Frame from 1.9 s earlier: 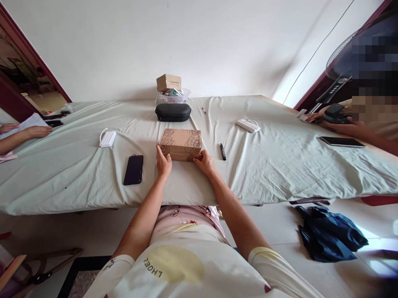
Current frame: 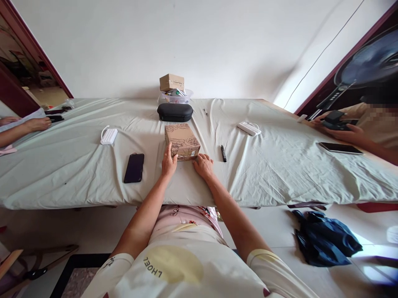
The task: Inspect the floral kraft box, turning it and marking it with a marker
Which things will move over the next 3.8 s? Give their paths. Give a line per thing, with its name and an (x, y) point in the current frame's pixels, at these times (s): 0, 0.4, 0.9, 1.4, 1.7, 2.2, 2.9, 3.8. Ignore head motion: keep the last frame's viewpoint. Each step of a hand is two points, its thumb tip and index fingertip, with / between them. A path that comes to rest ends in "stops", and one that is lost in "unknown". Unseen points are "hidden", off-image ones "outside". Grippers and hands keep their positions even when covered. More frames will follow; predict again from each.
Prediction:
black marker pen: (223, 153) (223, 153) (223, 153) (223, 153) (222, 149) (218, 153) (200, 160) (189, 160)
right hand: (194, 162)/(194, 156) (193, 160)/(197, 160) (193, 160)/(197, 160) (197, 155)/(199, 157) (217, 154)/(219, 150) (214, 159)/(213, 156) (200, 163)/(198, 157) (189, 163)/(186, 159)

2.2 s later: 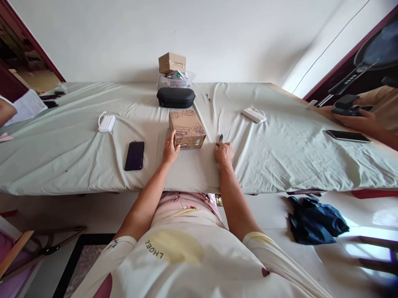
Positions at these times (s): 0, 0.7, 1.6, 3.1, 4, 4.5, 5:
black marker pen: (221, 141) (202, 148) (191, 148) (194, 148) (198, 147) (190, 151) (195, 153)
right hand: (217, 147)/(215, 145) (203, 151)/(200, 145) (191, 151)/(188, 147) (193, 150)/(192, 148) (199, 150)/(195, 147) (191, 155)/(187, 153) (194, 157)/(191, 153)

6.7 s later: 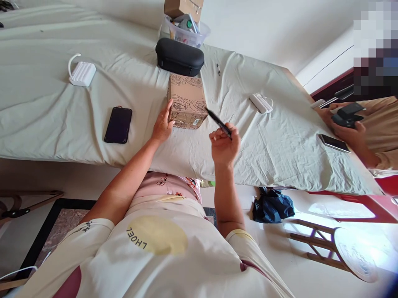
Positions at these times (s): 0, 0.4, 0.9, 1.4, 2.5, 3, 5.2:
smartphone in dark case: (118, 125) (118, 125) (123, 123) (123, 123) (157, 137) (172, 131) (114, 123)
left hand: (177, 119)/(171, 99) (176, 121)/(167, 100) (121, 115)/(110, 99) (132, 130)/(115, 127) (153, 137)/(152, 134) (162, 141)/(160, 129) (167, 101)/(166, 96)
right hand: (234, 125)/(223, 121) (209, 122)/(211, 119) (207, 124)/(209, 123) (213, 122)/(213, 118) (198, 142)/(196, 139) (192, 154)/(184, 149) (208, 111)/(203, 107)

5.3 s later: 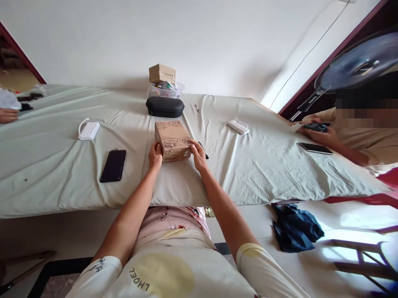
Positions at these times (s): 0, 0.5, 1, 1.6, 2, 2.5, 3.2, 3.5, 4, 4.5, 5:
right hand: (192, 145)/(189, 141) (198, 145)/(193, 142) (190, 149)/(189, 149) (178, 162)/(175, 159) (180, 158)/(180, 156) (192, 148)/(196, 146) (198, 146)/(196, 148) (197, 147)/(195, 148) (191, 154)/(193, 150) stops

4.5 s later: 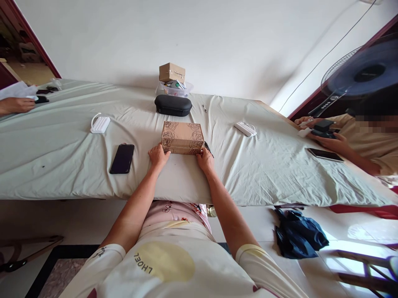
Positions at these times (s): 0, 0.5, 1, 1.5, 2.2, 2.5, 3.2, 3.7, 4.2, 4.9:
left hand: (168, 152)/(163, 147) (164, 152)/(162, 147) (163, 143)/(161, 138) (164, 144)/(161, 138) (163, 149)/(162, 151) (160, 143)/(161, 146) (160, 140)/(160, 136) (181, 151)/(177, 141) (179, 149)/(179, 141) (175, 149)/(173, 141)
right hand: (197, 154)/(198, 151) (197, 154)/(198, 151) (204, 147)/(205, 141) (200, 147)/(201, 144) (197, 155)/(197, 149) (200, 149)/(202, 143) (194, 150)/(192, 150) (186, 154)/(182, 149) (199, 148)/(202, 141) (195, 155)/(196, 150)

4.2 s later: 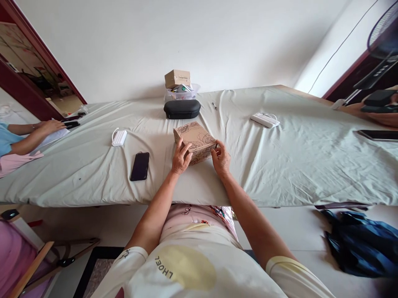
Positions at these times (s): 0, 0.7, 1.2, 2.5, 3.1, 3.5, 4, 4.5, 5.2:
left hand: (191, 152)/(191, 144) (188, 152)/(185, 146) (196, 160)/(184, 150) (183, 157)/(181, 151) (177, 156)/(177, 150) (177, 150)/(170, 139) (193, 153)/(192, 145) (183, 151)/(189, 146) (173, 150)/(174, 142)
right hand: (212, 149)/(215, 141) (209, 156)/(210, 151) (198, 158)/(209, 154) (209, 160)/(208, 154) (206, 161)/(205, 158) (199, 166)/(196, 166) (198, 160)/(194, 154) (203, 155)/(203, 144) (211, 152)/(212, 150)

